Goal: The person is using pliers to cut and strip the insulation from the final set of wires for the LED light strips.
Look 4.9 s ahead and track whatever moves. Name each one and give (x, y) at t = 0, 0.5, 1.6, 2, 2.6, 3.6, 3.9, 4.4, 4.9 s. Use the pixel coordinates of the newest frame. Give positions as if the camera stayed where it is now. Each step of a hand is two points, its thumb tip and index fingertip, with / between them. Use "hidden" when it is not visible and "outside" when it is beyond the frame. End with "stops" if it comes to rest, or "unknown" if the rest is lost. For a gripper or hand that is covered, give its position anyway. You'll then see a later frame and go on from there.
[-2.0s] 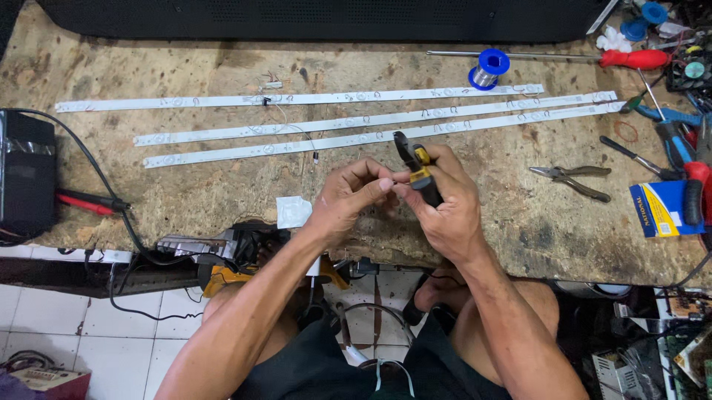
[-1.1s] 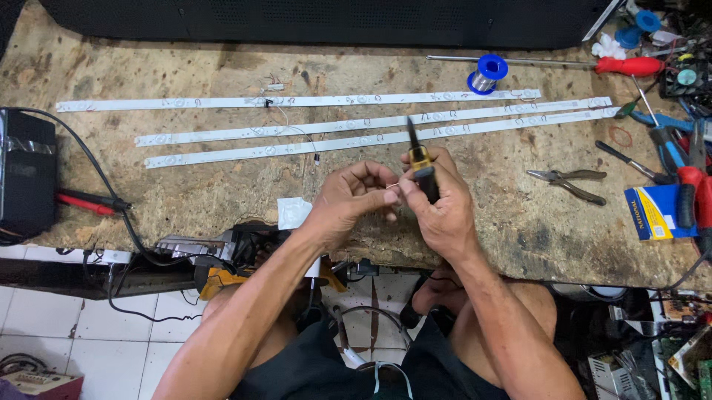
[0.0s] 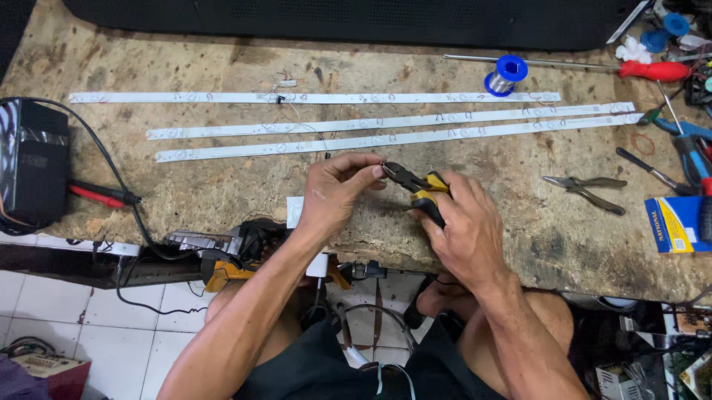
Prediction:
right hand: (411, 208)/(428, 203) (414, 215)/(423, 206) (416, 211)/(435, 212) (416, 213)/(437, 214) (421, 213)/(440, 213) (430, 214)/(444, 217) (424, 209)/(439, 211) (418, 206)/(437, 210) (418, 203)/(436, 211)

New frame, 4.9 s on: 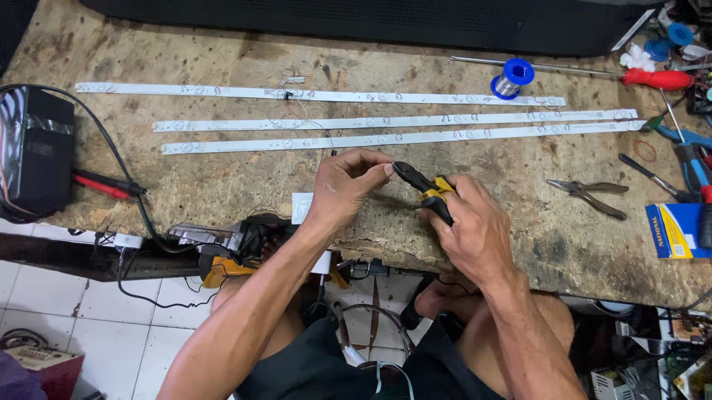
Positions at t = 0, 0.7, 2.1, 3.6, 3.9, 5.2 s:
yellow and black cutting pliers: (432, 192) (432, 193) (454, 192) (520, 199) stops
blue solder spool: (512, 78) (512, 78) (512, 78) (512, 78) (520, 71) (412, 158)
short thin wire piece: (393, 164) (394, 165) (384, 158) (355, 148) (346, 147) (396, 193)
left hand: (394, 166)/(391, 159) (395, 168)/(391, 162) (386, 164)/(384, 161) (356, 152)/(353, 152) (347, 152)/(346, 152) (395, 198)/(393, 196)
right hand: (425, 203)/(443, 211) (433, 209)/(446, 211) (443, 215)/(451, 219) (533, 84)/(546, 48) (508, 79)/(519, 50) (475, 135)/(467, 116)

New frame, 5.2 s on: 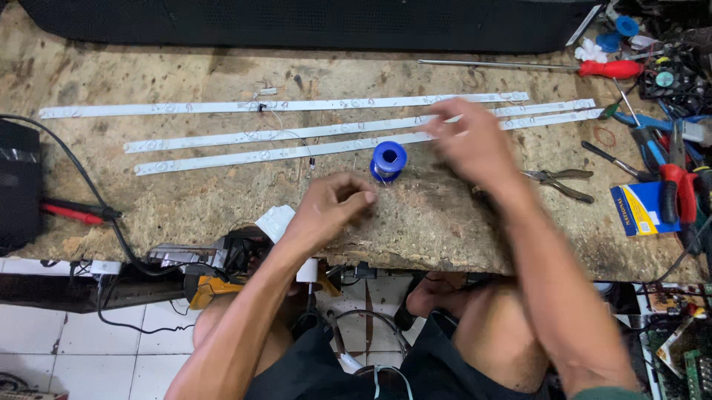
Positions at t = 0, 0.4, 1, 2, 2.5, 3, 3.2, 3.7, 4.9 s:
orange soldering iron: hidden hidden (678, 193) (484, 247) (479, 248) (475, 248) stops
short thin wire piece: (375, 194) (378, 193) (385, 194) (392, 192) stops
left hand: (374, 199)/(372, 197) (375, 196)/(378, 190) (380, 200)/(384, 193) stops

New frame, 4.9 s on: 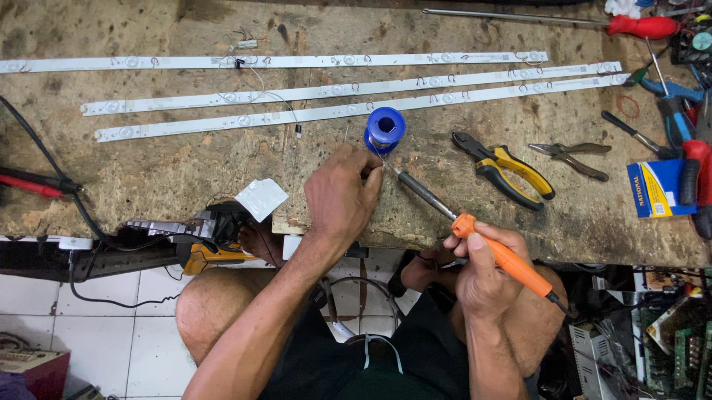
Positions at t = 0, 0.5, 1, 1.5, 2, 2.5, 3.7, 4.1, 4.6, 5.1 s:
orange soldering iron: (471, 231) (474, 232) (474, 209) (431, 185) (438, 182) (432, 180) (464, 237) (456, 241) (452, 239) (451, 239)
short thin wire piece: (384, 166) (384, 165) (393, 178) (403, 199) (410, 203) (404, 201) (376, 162) stops
left hand: (379, 171)/(377, 168) (378, 172)/(377, 168) (394, 184)/(390, 178) (399, 198)/(396, 195) (405, 206)/(402, 202) (400, 203)/(397, 199) (373, 168)/(373, 168) stops
right hand: (472, 240)/(480, 228) (479, 240)/(487, 230) (446, 233)/(469, 218) (401, 206)/(417, 194) (420, 202)/(422, 196) (410, 200)/(422, 195) (466, 255)/(464, 246) (461, 258)/(456, 249) (456, 256)/(451, 248) (455, 253)/(451, 245)

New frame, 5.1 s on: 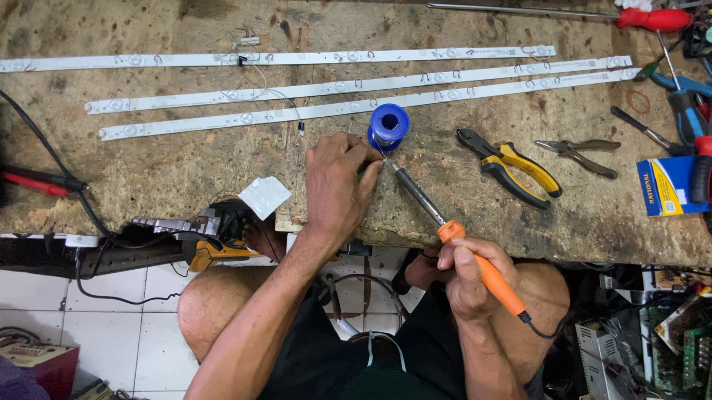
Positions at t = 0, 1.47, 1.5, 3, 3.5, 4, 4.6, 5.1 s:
orange soldering iron: (456, 237) (473, 235) (473, 235) (480, 234) (476, 233) (484, 234) (465, 232) (456, 232)
left hand: (378, 165)/(377, 164) (339, 129)/(334, 129) (343, 129)/(336, 131) (347, 123)/(346, 128) (347, 132)/(343, 139) (344, 129)/(338, 132) (372, 162)/(378, 158) (372, 162)/(378, 157)
right hand: (460, 251)/(456, 243) (483, 249)/(475, 242) (484, 249)/(476, 242) (491, 251)/(486, 241) (489, 249)/(483, 239) (495, 248)/(490, 237) (475, 247)/(471, 239) (461, 246)/(457, 240)

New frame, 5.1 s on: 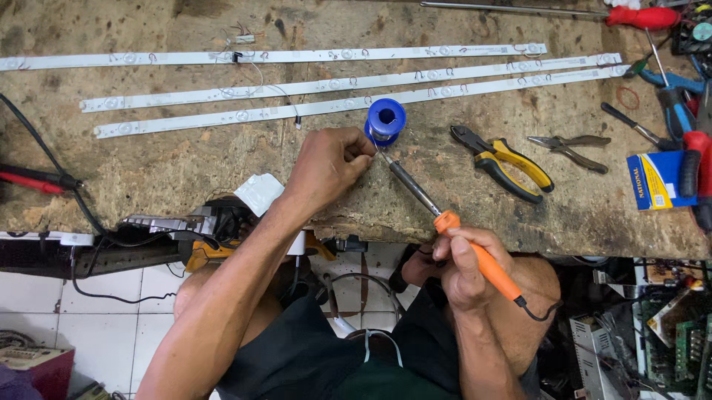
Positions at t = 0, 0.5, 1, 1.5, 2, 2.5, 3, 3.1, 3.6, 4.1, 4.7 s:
orange soldering iron: (451, 227) (450, 225) (448, 225) (448, 226) (448, 226) (448, 225) (446, 226) (446, 225) (474, 223) (432, 174) (412, 170)
short thin wire piece: (376, 152) (376, 152) (376, 152) (376, 152) (376, 152) (375, 152) (375, 152) (375, 152) (372, 151) (400, 185) (391, 183)
left hand: (367, 159)/(373, 154) (367, 158)/(373, 154) (366, 157)/(373, 154) (367, 157)/(373, 154) (367, 156)/(373, 152) (367, 157)/(373, 153) (368, 157)/(373, 153) (368, 156)/(373, 152) (367, 163)/(372, 147) (395, 182)/(391, 177) (384, 186)/(390, 181)
right hand: (456, 241)/(451, 235) (455, 241)/(450, 233) (451, 238)/(448, 232) (452, 239)/(448, 233) (451, 240)/(447, 233) (452, 241)/(449, 233) (450, 239)/(447, 232) (450, 240)/(448, 232) (480, 246)/(478, 233) (397, 201)/(416, 185) (397, 190)/(396, 186)

